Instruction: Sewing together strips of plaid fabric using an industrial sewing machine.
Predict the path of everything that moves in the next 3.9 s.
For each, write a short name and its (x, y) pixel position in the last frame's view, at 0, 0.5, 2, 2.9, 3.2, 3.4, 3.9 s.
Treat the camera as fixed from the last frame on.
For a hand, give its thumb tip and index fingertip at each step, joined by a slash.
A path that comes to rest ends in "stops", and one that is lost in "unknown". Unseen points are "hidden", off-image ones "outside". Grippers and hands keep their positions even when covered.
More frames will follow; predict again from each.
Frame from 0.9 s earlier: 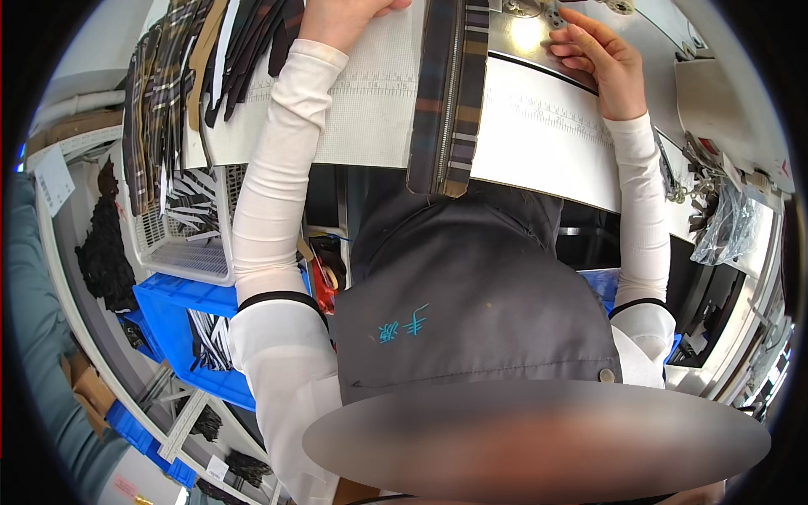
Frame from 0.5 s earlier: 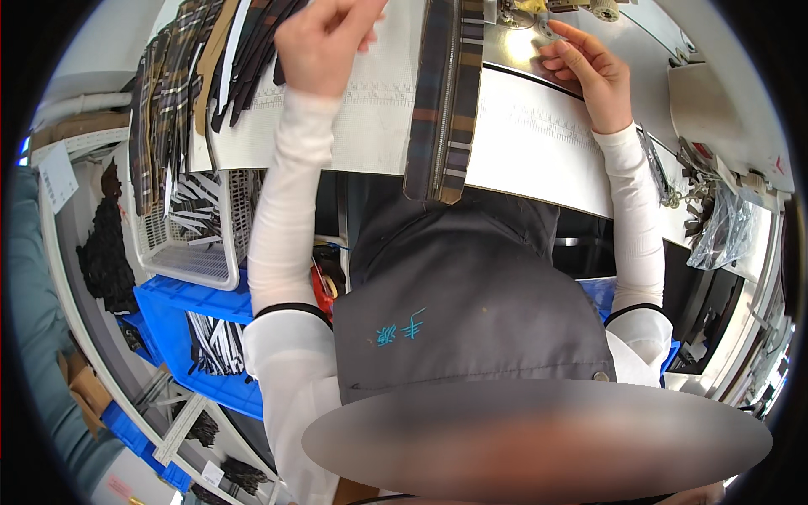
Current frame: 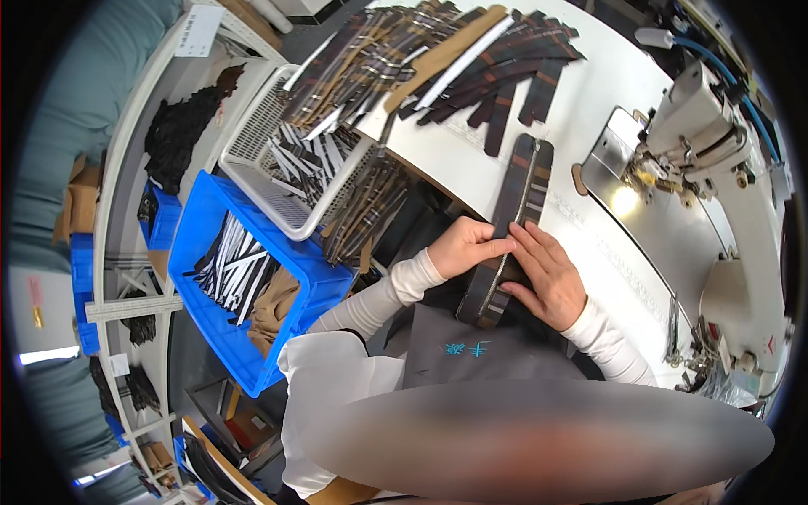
dark plaid fabric strip with zipper: (511, 227) (338, 58) (335, 70) (335, 70) (335, 70) (335, 70) hidden
tan zipper strip: (444, 54) (444, 54) (444, 54) (548, 187) (563, 248) (572, 245) (550, 220)
left hand: (513, 238)/(488, 255) (325, 68)/(317, 50) (450, 48)/(444, 42) (533, 224)/(530, 221) (531, 282)/(528, 276) (557, 224)/(565, 215) (570, 195)/(596, 171)
right hand: (512, 284)/(512, 240) (555, 253)/(557, 225) (658, 189)/(652, 187) (591, 273)/(601, 243) (558, 268)/(566, 233) (561, 272)/(571, 240) (680, 376)/(690, 360)

